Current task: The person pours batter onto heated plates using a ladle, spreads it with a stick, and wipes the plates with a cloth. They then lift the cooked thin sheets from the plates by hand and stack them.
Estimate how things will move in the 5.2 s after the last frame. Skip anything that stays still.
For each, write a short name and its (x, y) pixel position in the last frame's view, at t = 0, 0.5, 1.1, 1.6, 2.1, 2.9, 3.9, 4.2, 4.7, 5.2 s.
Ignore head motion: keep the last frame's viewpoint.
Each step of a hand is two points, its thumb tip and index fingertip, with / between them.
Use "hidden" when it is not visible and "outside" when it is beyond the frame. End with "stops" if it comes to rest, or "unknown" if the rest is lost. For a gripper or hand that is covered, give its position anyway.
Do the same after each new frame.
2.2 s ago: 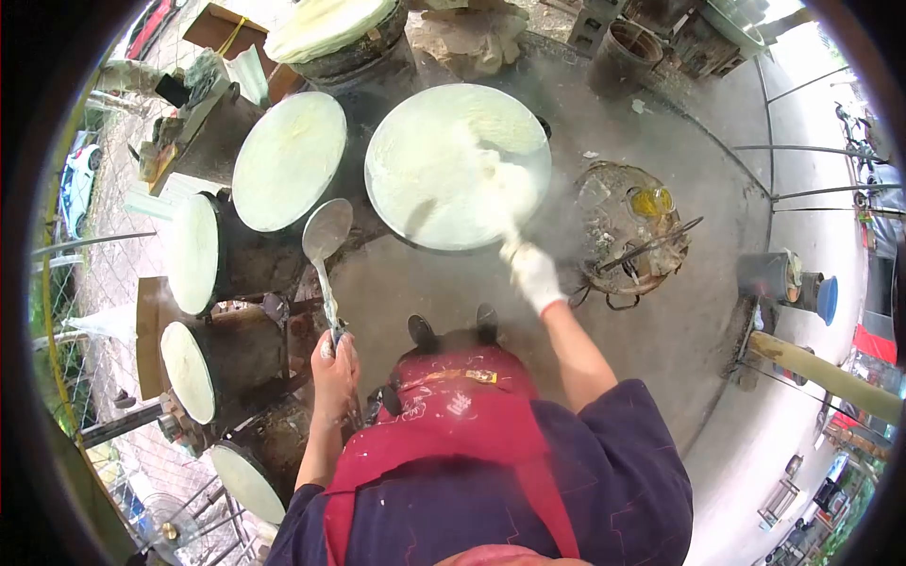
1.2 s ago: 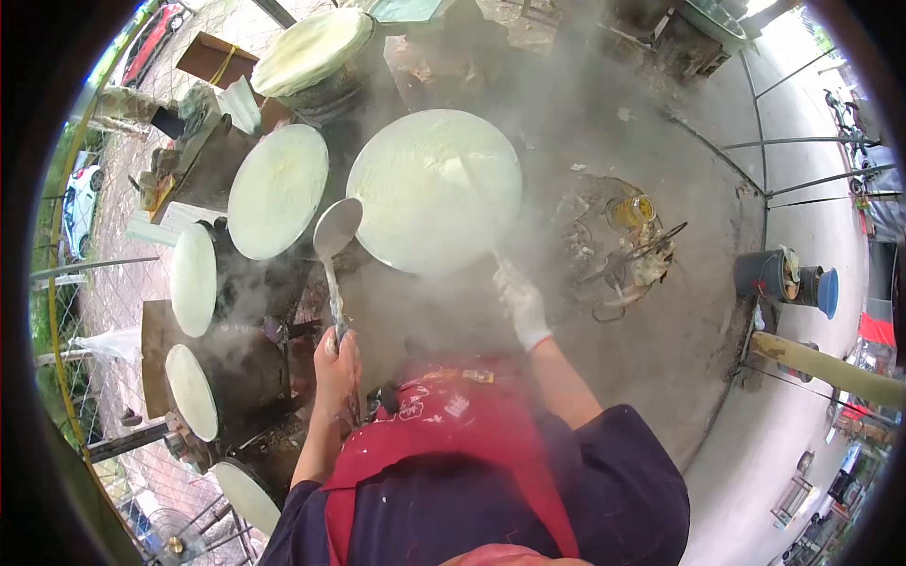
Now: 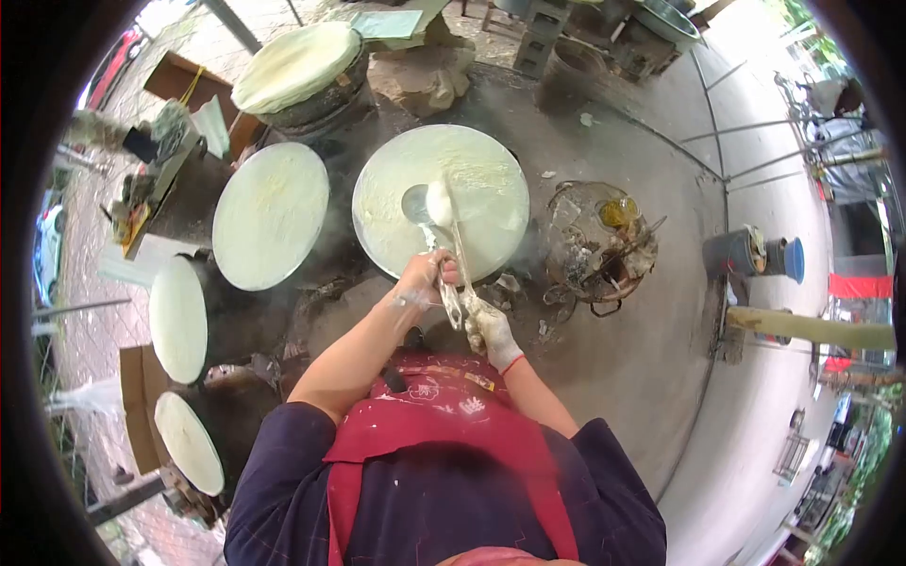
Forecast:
metal ladle: (432, 248) (343, 316) (250, 553) outside outside outside outside outside outside outside
long wooden spreading stick: (459, 248) (522, 244) (260, 397) (192, 482) (152, 438) outside outside outside outside outside
thin round cooked sheet: (188, 441) (188, 441) (188, 441) (188, 441) (201, 436) (208, 540) outside outside outside outside
left hand: (439, 248)/(439, 255) (329, 340)/(351, 342) (263, 560)/(269, 556) outside outside outside outside outside outside outside
right hand: (475, 304)/(469, 299) (532, 288)/(534, 272) (312, 400)/(305, 390) (196, 455)/(196, 452) (161, 419)/(157, 411) outside outside outside outside outside

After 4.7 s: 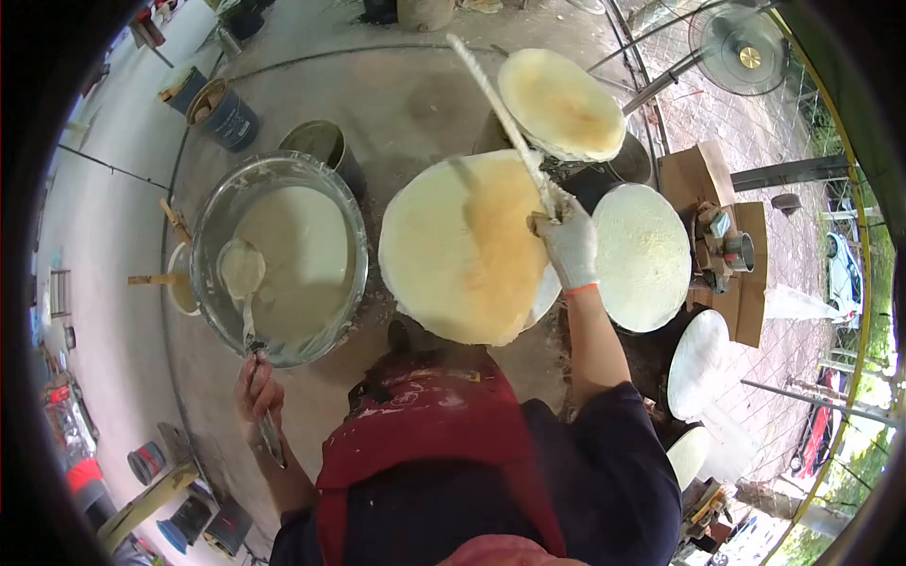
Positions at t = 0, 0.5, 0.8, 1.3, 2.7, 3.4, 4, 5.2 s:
metal ladle: (249, 328) (274, 330) (306, 332) (362, 323) (656, 508) (599, 506) (554, 499) (300, 485)
long wooden spreading stick: (501, 116) outside (487, 45) (504, 109) (650, 516) hidden hidden (303, 507)
dark stained wiping cloth: hidden hidden hidden hidden outside hidden hidden (435, 370)
thin round cooked sheet: (467, 248) (583, 112) hidden hidden hidden hidden hidden hidden
thin round cooked sheet: hidden hidden (583, 73) (567, 102) stops
left hand: (244, 363)/(258, 358) (268, 360)/(282, 356) (305, 373)/(319, 364) (353, 367)/(374, 364) (651, 514)/(644, 522) (586, 520)/(589, 519) (533, 526)/(543, 518) (303, 504)/(318, 502)
right hand: (538, 218)/(549, 193) (639, 41)/(635, 31) (575, 71)/(572, 56) (552, 144)/(563, 119) (678, 561)/outside (682, 538)/(686, 540) (692, 533)/(695, 534) (455, 374)/(437, 365)

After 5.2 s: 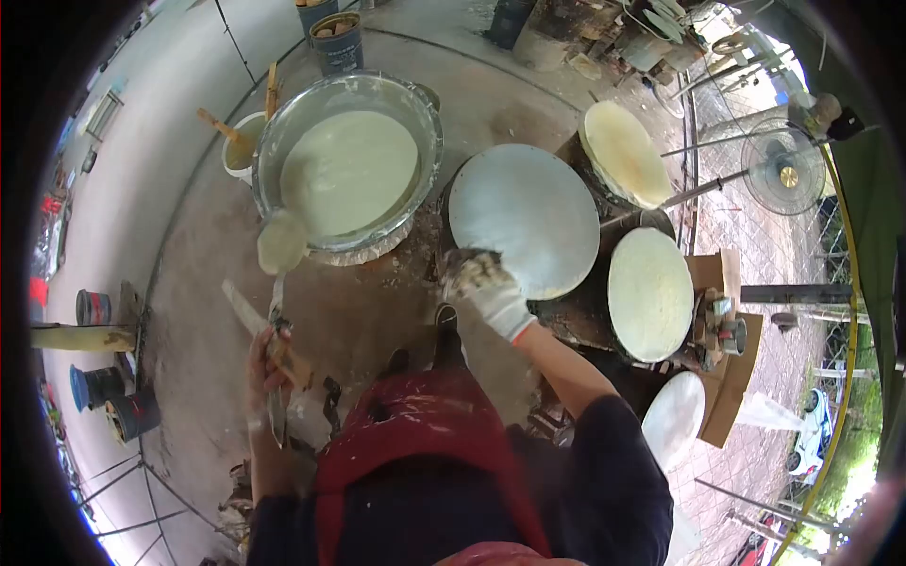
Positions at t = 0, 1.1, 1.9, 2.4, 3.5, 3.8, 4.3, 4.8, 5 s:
metal ladle: (278, 304) (328, 151) (326, 164) (438, 189) (683, 315) (655, 320) (666, 422) (666, 514) (656, 510)
long wooden spreading stick: (262, 333) (304, 162) (301, 173) (403, 197) (683, 315) (647, 319) (660, 422) (662, 518) (646, 516)
dark stained wiping cloth: (470, 269) (526, 277) (604, 249) (519, 327) (675, 470) (653, 456) outside hidden hidden
left hand: (264, 330)/(282, 335) (292, 161)/(313, 169) (291, 178)/(307, 173) (406, 184)/(421, 204) (680, 315)/(678, 327) (650, 314)/(645, 321) (664, 415)/(657, 430) (659, 520)/(653, 524) (648, 514)/(641, 520)
right hand: (478, 292)/(466, 277) (517, 310)/(525, 289) (591, 267)/(598, 261) (519, 349)/(527, 334) (669, 470)/(669, 471) (634, 448)/(641, 447) outside outside outside

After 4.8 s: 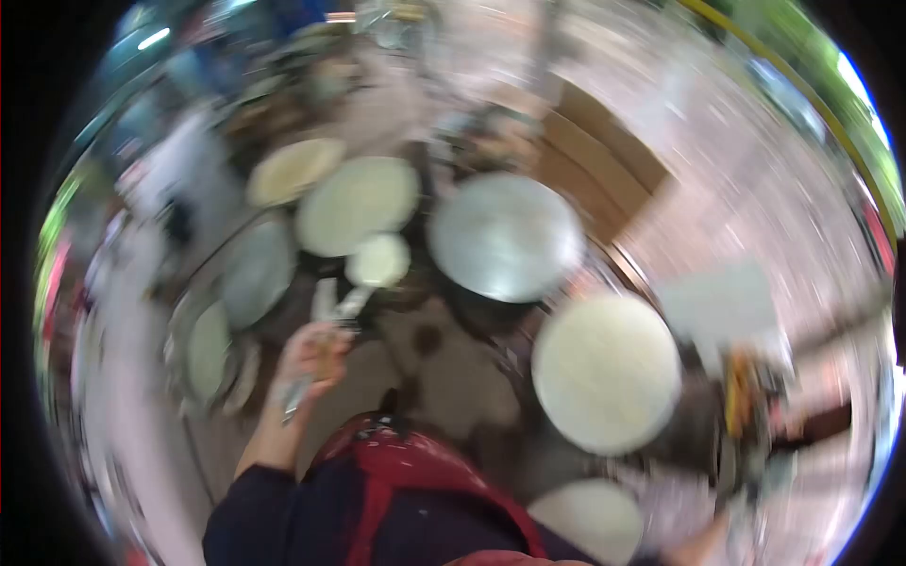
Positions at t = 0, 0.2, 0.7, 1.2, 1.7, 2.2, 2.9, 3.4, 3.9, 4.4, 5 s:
metal ladle: (347, 308) (321, 318) (209, 366) (175, 369) (179, 361) (221, 345) (162, 389) (125, 348) (169, 293) (238, 253) (190, 274)
long wooden spreading stick: (324, 318) (303, 334) (204, 375) (161, 370) (203, 294) (233, 346) (205, 398) (191, 336) (240, 304) (270, 253) (253, 261)
left hand: (318, 323)/(336, 332) (302, 331)/(319, 343) (211, 371)/(218, 379) (172, 371)/(184, 372) (182, 367)/(186, 373) (218, 362)/(218, 365) (160, 395)/(161, 396) (125, 348)/(130, 350) (167, 295)/(169, 300) (241, 255)/(244, 262) (191, 293)/(192, 297)
right hand: (753, 452)/(759, 453) (700, 384)/(710, 379) (256, 357)/(267, 336) (188, 380)/(182, 365) (210, 341)/(213, 327) (227, 387)/(233, 379) (220, 434)/(225, 427) (198, 385)/(205, 373) (237, 350)/(248, 340) (273, 291)/(284, 274) (255, 286)/(265, 282)

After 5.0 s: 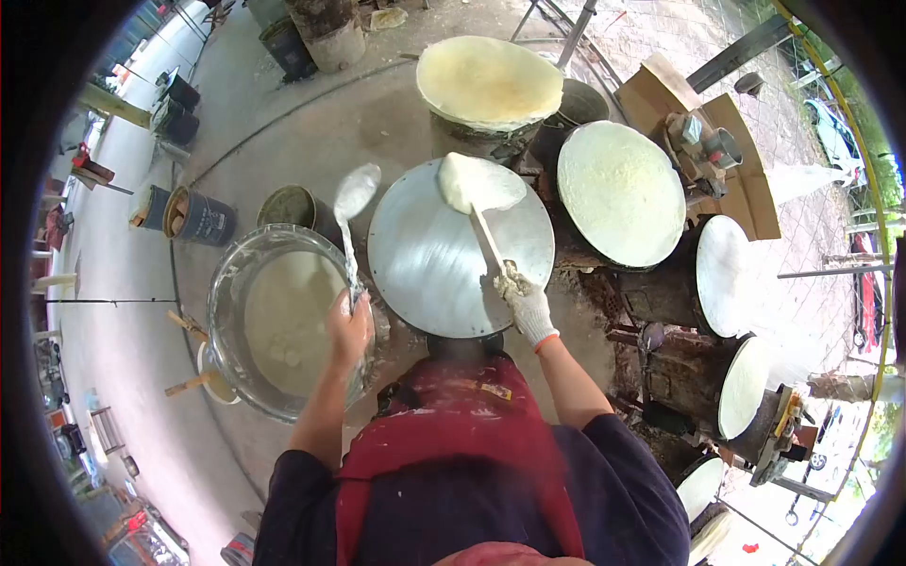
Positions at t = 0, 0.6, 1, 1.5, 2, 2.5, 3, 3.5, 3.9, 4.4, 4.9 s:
metal ladle: (348, 248) (328, 318) (345, 337) (359, 361) (360, 294) (433, 361) (305, 402) (325, 441) (382, 434) (414, 432) (412, 435)
long wooden spreading stick: (484, 233) (494, 204) (467, 204) (445, 244) (467, 245) (499, 288) (421, 308) (473, 297) (512, 285) (537, 246) (490, 186)
left hand: (363, 295)/(365, 301) (354, 349)/(358, 360) (375, 363)/(382, 371) (386, 383)/(391, 387) (376, 325)/(372, 333) (430, 403)/(428, 408) (329, 427)/(335, 434) (348, 456)/(357, 465) (405, 447)/(413, 456) (440, 445)/(444, 452) (437, 448)/(442, 453)
right hand: (508, 286)/(514, 275) (532, 255)/(526, 247) (518, 234)/(509, 237) (516, 240)/(501, 233) (529, 219)/(511, 217) (553, 284)/(540, 280) (431, 350)/(434, 349) (495, 344)/(503, 346) (541, 326)/(547, 328) (566, 285)/(567, 286) (530, 215)/(536, 198)

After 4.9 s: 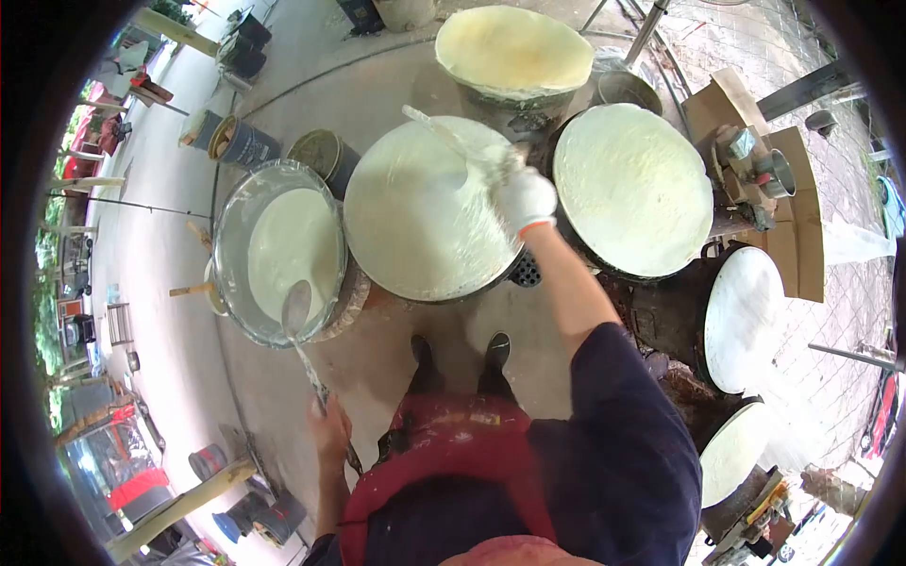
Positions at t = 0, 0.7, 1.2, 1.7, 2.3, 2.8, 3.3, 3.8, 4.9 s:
metal ladle: (311, 371) (323, 338) (391, 195) (364, 265) (606, 266) (791, 359) (806, 265) (766, 254) (736, 291)
long wooden spreading stick: (456, 143) (497, 226) (482, 244) (414, 259) (616, 322) (784, 380) (773, 343) (774, 343) (776, 310)
left hand: (331, 392)/(335, 399) (339, 363)/(345, 376) (396, 209)/(391, 222) (376, 267)/(374, 276) (572, 262)/(586, 287) (790, 362)/(781, 367) (790, 293)/(785, 290) (752, 280)/(748, 283) (726, 321)/(722, 329)
right hand: (495, 179)/(511, 165) (523, 287)/(521, 281) (503, 315)/(506, 300) (416, 319)/(422, 312) (583, 403)/(590, 388) (745, 415)/(750, 411) (748, 375)/(745, 370) (751, 378)/(751, 372) (765, 362)/(761, 355)

